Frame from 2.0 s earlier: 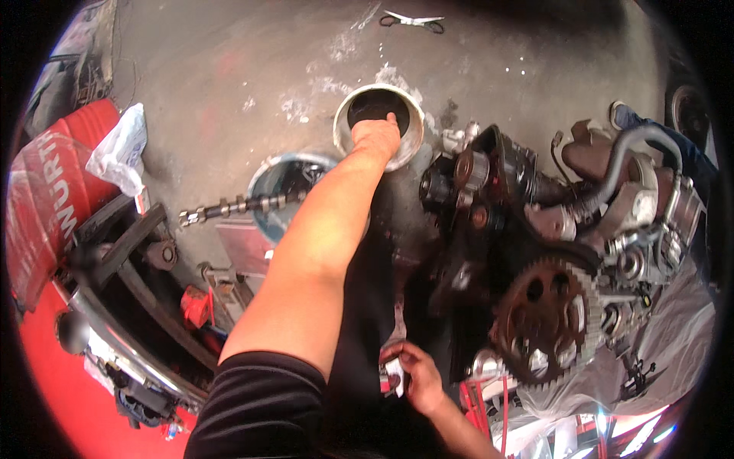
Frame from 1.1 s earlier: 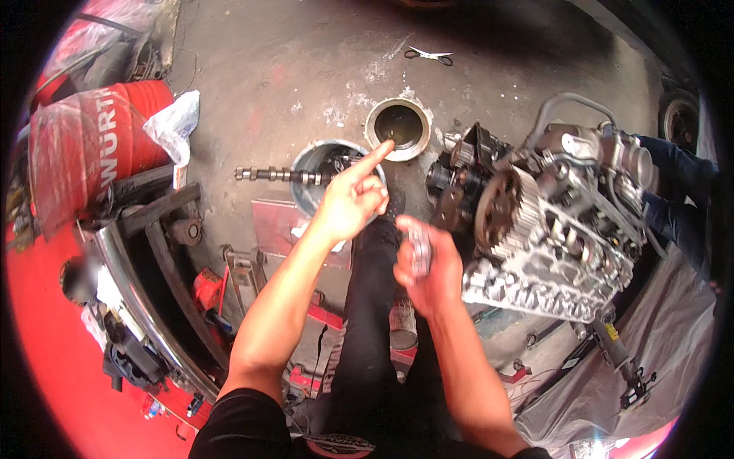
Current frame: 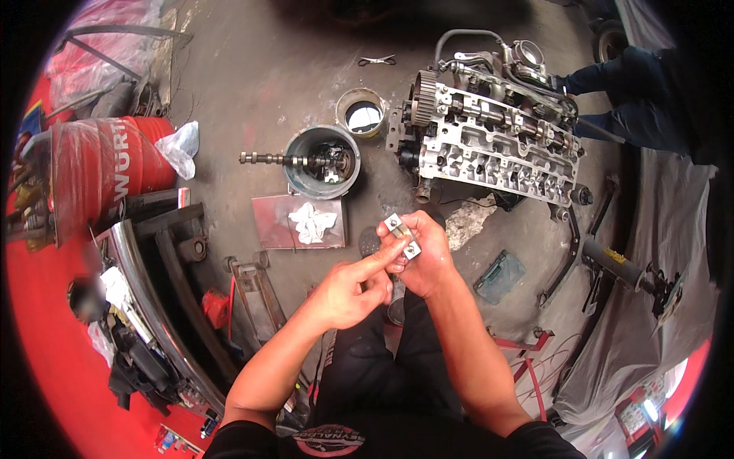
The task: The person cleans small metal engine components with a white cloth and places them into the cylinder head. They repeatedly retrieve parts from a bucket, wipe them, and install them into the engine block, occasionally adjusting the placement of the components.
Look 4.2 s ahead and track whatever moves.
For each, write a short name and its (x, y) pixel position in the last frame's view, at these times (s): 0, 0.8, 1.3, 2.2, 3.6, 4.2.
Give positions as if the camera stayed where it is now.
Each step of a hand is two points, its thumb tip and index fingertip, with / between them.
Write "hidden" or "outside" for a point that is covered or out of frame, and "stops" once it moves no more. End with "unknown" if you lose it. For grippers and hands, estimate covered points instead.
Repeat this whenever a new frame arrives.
silver camshaft bearing cap: (403, 236) (474, 256) (513, 232) (506, 209) (474, 155) (516, 186)
left hand: (384, 286)/(401, 235) (450, 290)/(458, 238) (506, 254)/(514, 207) (499, 225)/(510, 184) (474, 174)/(479, 134) (510, 204)/(525, 169)
right hand: (405, 214)/(384, 229) (492, 245)/(475, 244) (516, 254)/(520, 237) (504, 227)/(517, 212) (519, 219)/(498, 215) (516, 214)/(485, 203)

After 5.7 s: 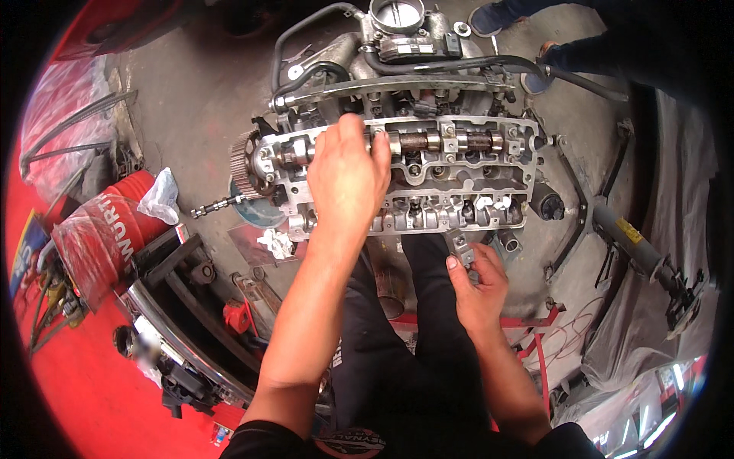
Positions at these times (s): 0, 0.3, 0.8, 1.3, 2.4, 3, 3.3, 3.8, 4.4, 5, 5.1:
silver camshaft bearing cap: (461, 249) (462, 251) (466, 246) (463, 250) (476, 229) (473, 218) (470, 210) (457, 220) (408, 239) (383, 251) (387, 253)
left hand: (379, 140)/(360, 135) (384, 124)/(363, 134) (377, 124)/(351, 122) (376, 133)/(353, 141) (373, 129)/(353, 136) (377, 134)/(355, 142) (405, 219)/(406, 175) (362, 222)/(319, 178) (306, 226)/(272, 176) (308, 229)/(276, 174) (323, 226)/(299, 166)
right hand: (453, 262)/(463, 244) (452, 264)/(464, 245) (458, 256)/(470, 241) (455, 261)/(467, 246) (465, 243)/(485, 225) (462, 231)/(481, 215) (457, 223)/(475, 206) (443, 229)/(458, 213) (392, 249)/(410, 231) (369, 259)/(384, 245) (373, 264)/(388, 249)

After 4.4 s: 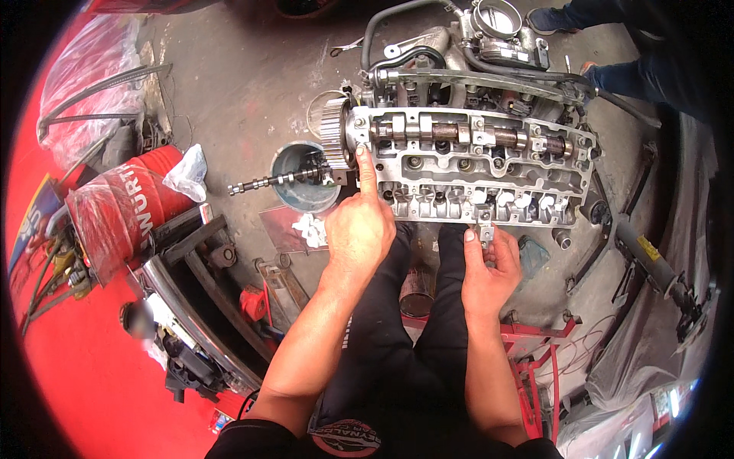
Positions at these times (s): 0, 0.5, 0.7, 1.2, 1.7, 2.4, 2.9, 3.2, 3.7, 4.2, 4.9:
silver camshaft bearing cap: (477, 133) (477, 133) (477, 133) (477, 133) (477, 133) (471, 132) (472, 129) (472, 131) (475, 131) (471, 131) (461, 131)
silver camshaft bearing cap: (485, 227) (461, 238) (463, 240) (466, 241) (476, 241) (536, 234) (544, 226) (544, 226) (537, 226) (534, 226) (538, 217)
left hand: (380, 207)/(352, 150) (384, 210)/(357, 149) (403, 208)/(386, 143) (404, 207)/(402, 147) (416, 205)/(400, 151) (470, 155)/(454, 162) (475, 150)/(459, 153) (478, 150)/(462, 154) (480, 153)/(464, 159) (476, 160)/(460, 165) (462, 152)/(445, 159)
right hand: (469, 236)/(486, 221) (446, 245)/(462, 232) (448, 250)/(463, 236) (451, 247)/(466, 235) (463, 247)/(478, 234) (524, 243)/(535, 227) (531, 238)/(541, 223) (531, 238)/(541, 222) (524, 239)/(534, 223) (524, 239)/(533, 224) (527, 227)/(542, 211)

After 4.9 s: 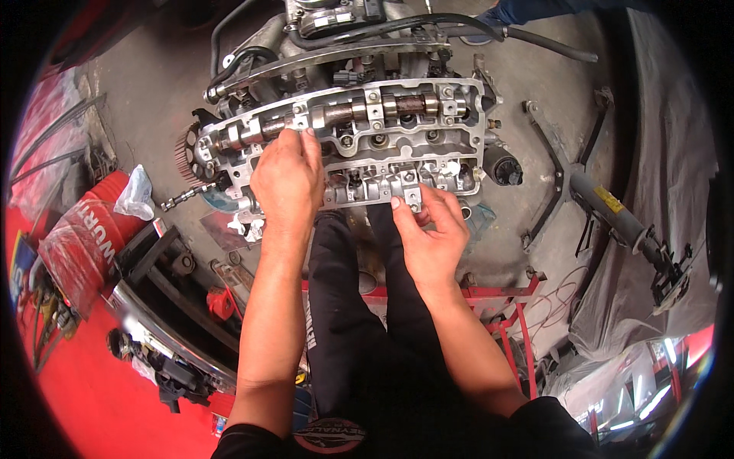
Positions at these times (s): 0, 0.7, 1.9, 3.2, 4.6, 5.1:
silver camshaft bearing cap: (412, 190) (422, 191) (430, 201) (397, 229) (378, 227) (374, 231)
left hand: (310, 139)/(295, 151) (303, 118)/(287, 116) (296, 109)/(281, 116) (319, 142)/(322, 102) (246, 207)/(235, 185) (252, 168)/(239, 138)
right hand: (397, 204)/(416, 183) (408, 205)/(424, 187) (413, 212)/(432, 194) (380, 234)/(393, 227) (361, 236)/(376, 226) (357, 237)/(373, 227)

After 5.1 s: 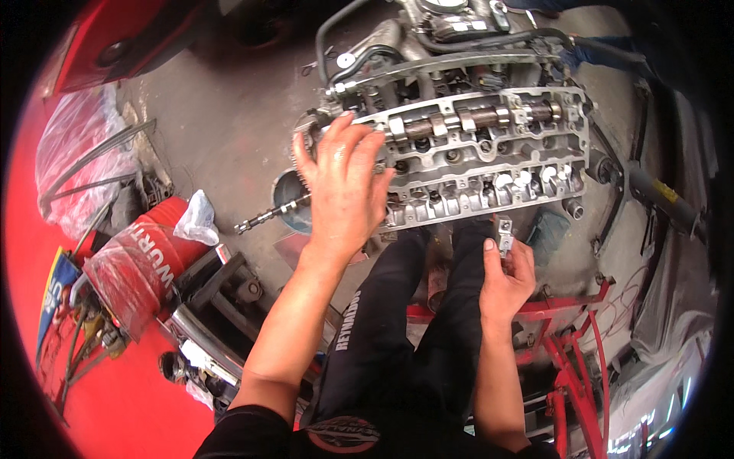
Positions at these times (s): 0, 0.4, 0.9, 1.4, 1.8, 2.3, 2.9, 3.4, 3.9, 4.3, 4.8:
silver camshaft bearing cap: hidden (449, 207) (567, 173) (554, 181) (554, 181) (554, 181) (554, 181) hidden hidden hidden hidden
silver camshaft bearing cap: (505, 236) (526, 248) (577, 254) (589, 242) (551, 244) (409, 242) (325, 217) (325, 210) (373, 148) (385, 136) (390, 137)
left hand: (384, 175)/(382, 138) (444, 237)/(453, 208) (556, 195)/(571, 166) (550, 228)/(560, 182) (478, 255)/(473, 224) (411, 252)/(395, 238) (316, 236)/(315, 224) (329, 221)/(323, 211) (389, 160)/(375, 164) (399, 152)/(382, 156) (406, 157)/(385, 156)
right hand: (489, 244)/(502, 233) (507, 254)/(524, 244) (558, 258)/(568, 253) (576, 244)/(580, 237) (535, 251)/(544, 238) (408, 254)/(420, 232) (537, 220)/(568, 207) (532, 225)/(520, 223) (511, 221)/(479, 214) (504, 221)/(478, 212) (504, 224)/(480, 215)

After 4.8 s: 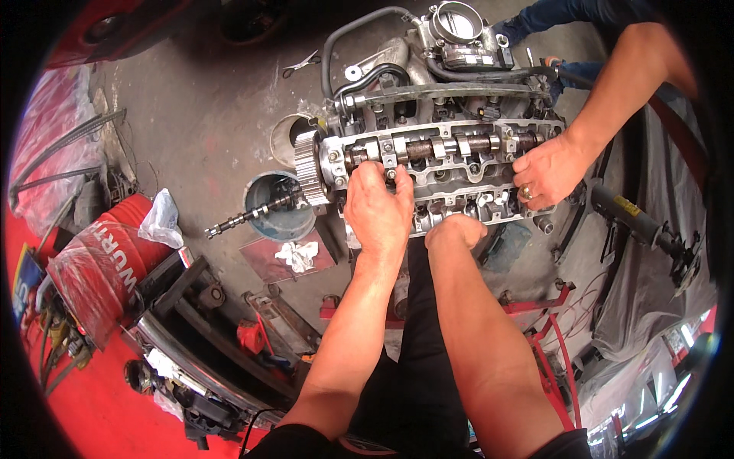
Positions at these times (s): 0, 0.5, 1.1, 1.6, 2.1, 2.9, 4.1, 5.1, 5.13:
silver camshaft bearing cap: (388, 153) (384, 152) (383, 152) (447, 141) (449, 137) hidden (447, 138) (448, 143) (451, 145)
left hand: (399, 172)/(380, 170) (399, 200)/(381, 184) (392, 165)/(370, 149) (464, 163)/(440, 149) (453, 149)/(447, 135) (444, 130)/(441, 118) (456, 160)/(440, 164) (460, 171)/(450, 168) (459, 174)/(452, 169)
right hand: (479, 236)/(456, 227) (481, 234)/(456, 225) (480, 234)/(457, 226) (449, 227)/(423, 225) (476, 235)/(448, 227) (468, 228)/(442, 219) (474, 222)/(444, 215) (478, 233)/(449, 224) (477, 234)/(448, 225)

